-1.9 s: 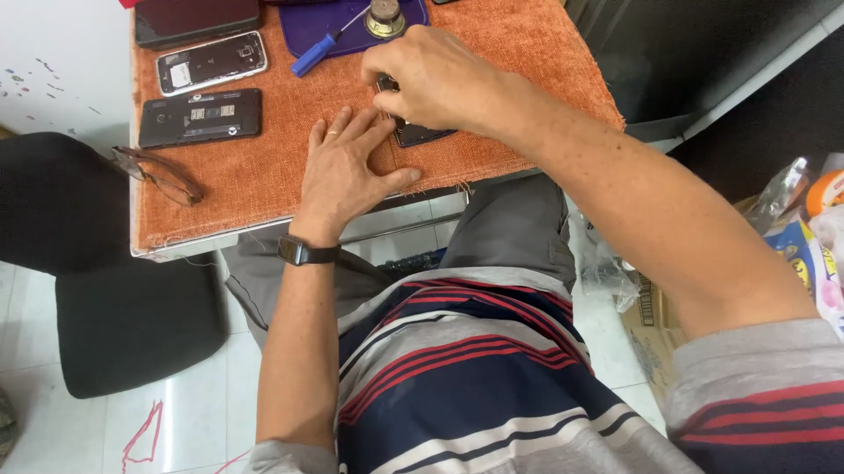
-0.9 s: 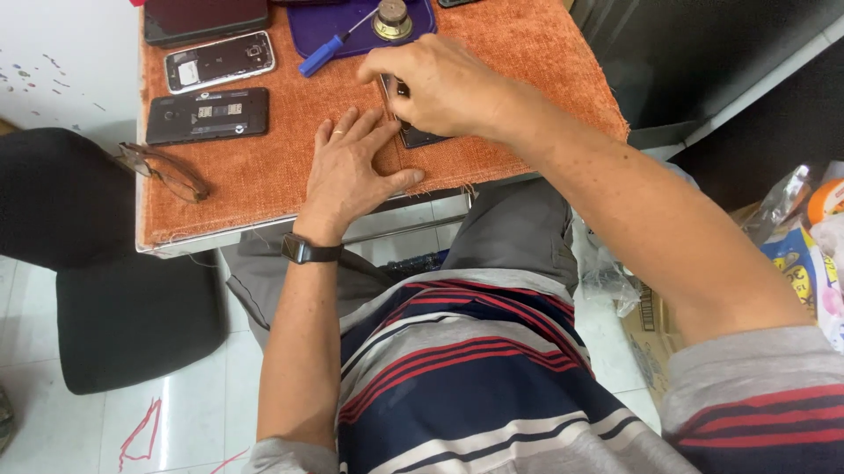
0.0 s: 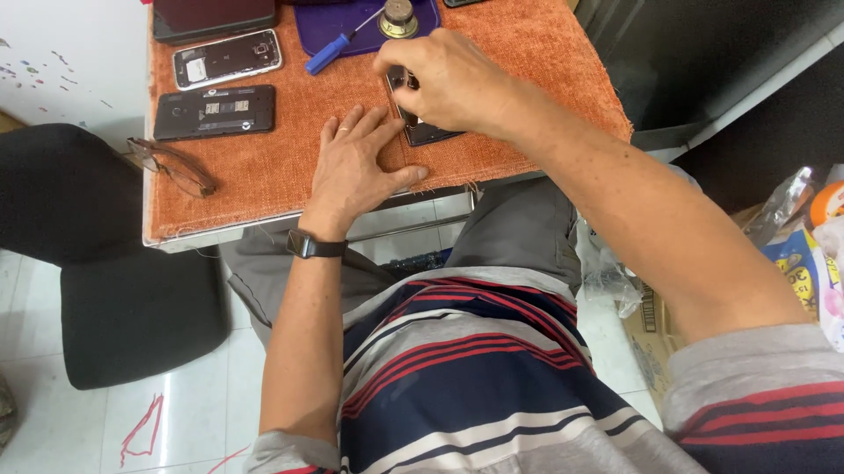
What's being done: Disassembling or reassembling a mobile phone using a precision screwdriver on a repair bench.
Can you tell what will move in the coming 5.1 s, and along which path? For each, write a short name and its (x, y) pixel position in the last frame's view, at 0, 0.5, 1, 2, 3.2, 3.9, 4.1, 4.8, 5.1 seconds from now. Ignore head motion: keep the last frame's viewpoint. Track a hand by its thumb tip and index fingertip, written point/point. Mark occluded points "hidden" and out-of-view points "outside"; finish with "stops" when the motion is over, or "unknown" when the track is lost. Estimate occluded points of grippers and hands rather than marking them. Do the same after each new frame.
left hand: (428, 171)/(403, 120) (428, 170)/(404, 119) (427, 171)/(401, 120) (428, 170)/(403, 120) (426, 168)/(400, 120) (425, 167)/(405, 120) (426, 167)/(405, 120) (431, 169)/(404, 118) (427, 178)/(400, 89)
right hand: (402, 87)/(378, 74) (397, 100)/(370, 82) (420, 92)/(376, 73) (414, 97)/(366, 81) (396, 92)/(380, 79) (398, 88)/(376, 80) (406, 96)/(376, 84) (400, 97)/(380, 86) (406, 97)/(374, 95)

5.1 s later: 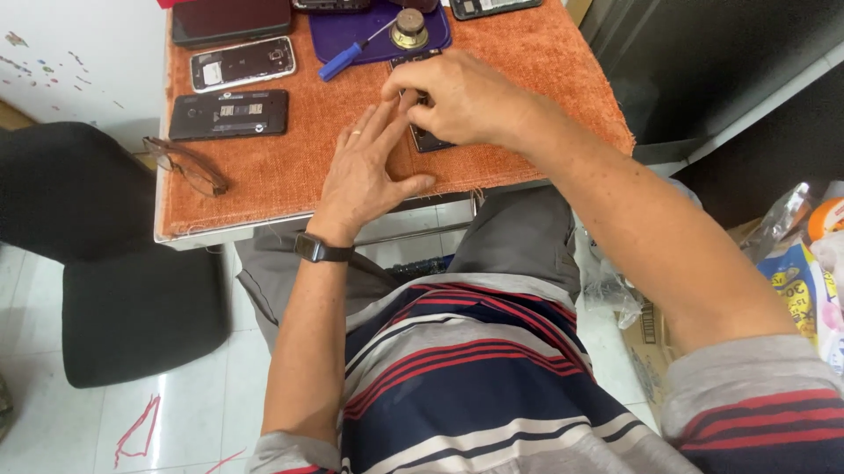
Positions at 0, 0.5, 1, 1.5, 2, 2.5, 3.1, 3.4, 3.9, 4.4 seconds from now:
left hand: (435, 183)/(413, 96) (431, 176)/(416, 138) (426, 171)/(413, 136) (426, 170)/(411, 130) stops
right hand: (419, 104)/(387, 101) (420, 102)/(378, 98) (407, 96)/(399, 84) (421, 98)/(381, 90) (406, 101)/(396, 97) (423, 101)/(382, 88) (404, 95)/(400, 94) (408, 105)/(395, 92) (412, 93)/(409, 102) (411, 106)/(375, 90)

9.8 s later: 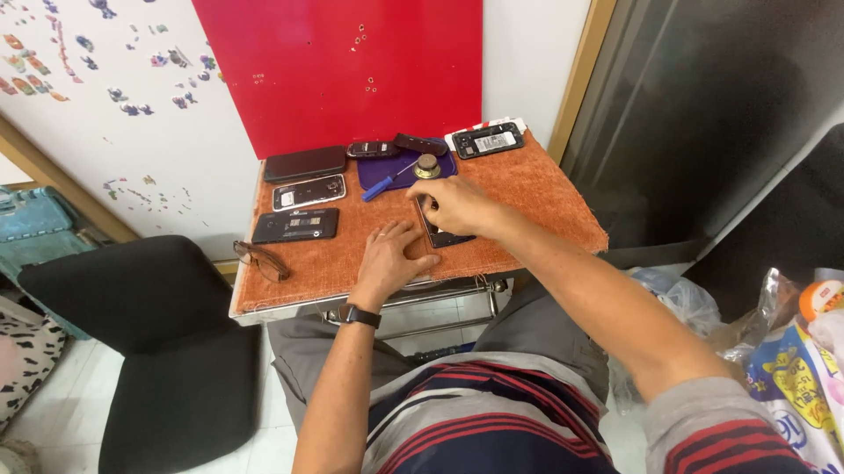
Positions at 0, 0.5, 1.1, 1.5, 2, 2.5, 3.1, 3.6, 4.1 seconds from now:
right hand: (429, 206)/(407, 198) (428, 217)/(412, 208) (427, 214)/(405, 209) (427, 218)/(404, 206) (424, 214)/(408, 207) (422, 216)/(389, 206) (425, 210)/(406, 204) (430, 214)/(399, 206) (426, 215)/(410, 209)

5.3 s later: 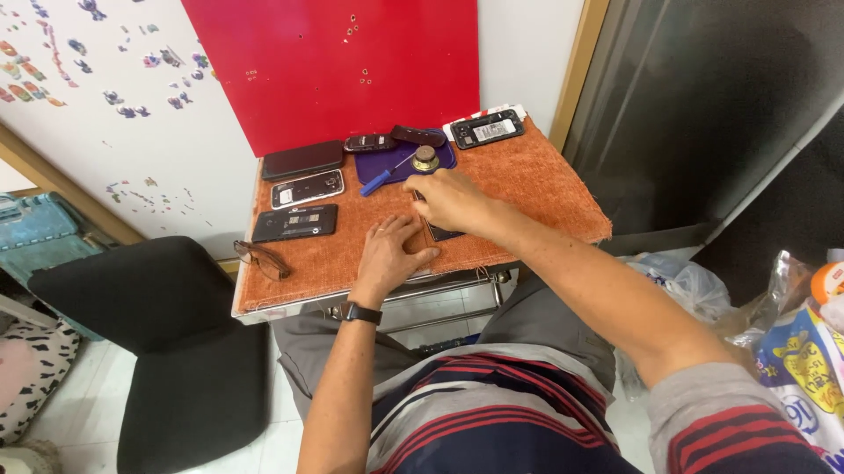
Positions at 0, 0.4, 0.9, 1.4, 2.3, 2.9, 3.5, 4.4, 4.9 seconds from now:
small black precision screwdriver: (417, 196) (419, 196) (431, 203) (422, 202) (432, 200) (431, 201) (436, 197) (427, 199) (434, 198)
left hand: (439, 252)/(422, 225) (439, 253)/(423, 226) (437, 253)/(423, 225) (436, 253)/(429, 208) (443, 251)/(423, 221) (442, 252)/(426, 223) stops
right hand: (420, 202)/(406, 186) (424, 203)/(405, 196) (431, 209)/(402, 197) (424, 206)/(394, 199) (433, 202)/(404, 198) (438, 201)/(401, 199) (435, 200)/(407, 198) (421, 206)/(407, 196) (436, 202)/(403, 197)

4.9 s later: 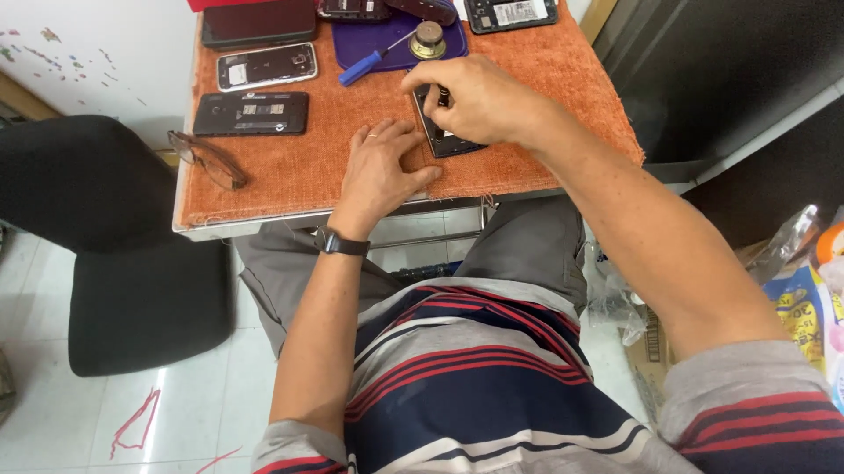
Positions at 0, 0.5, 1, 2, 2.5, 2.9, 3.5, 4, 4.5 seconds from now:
right hand: (446, 105)/(401, 93) (432, 112)/(391, 101) (434, 109)/(427, 88) (439, 106)/(404, 100) (426, 116)/(408, 101) (419, 120)/(399, 92) (437, 108)/(409, 97) (444, 114)/(398, 101) (421, 119)/(412, 106)

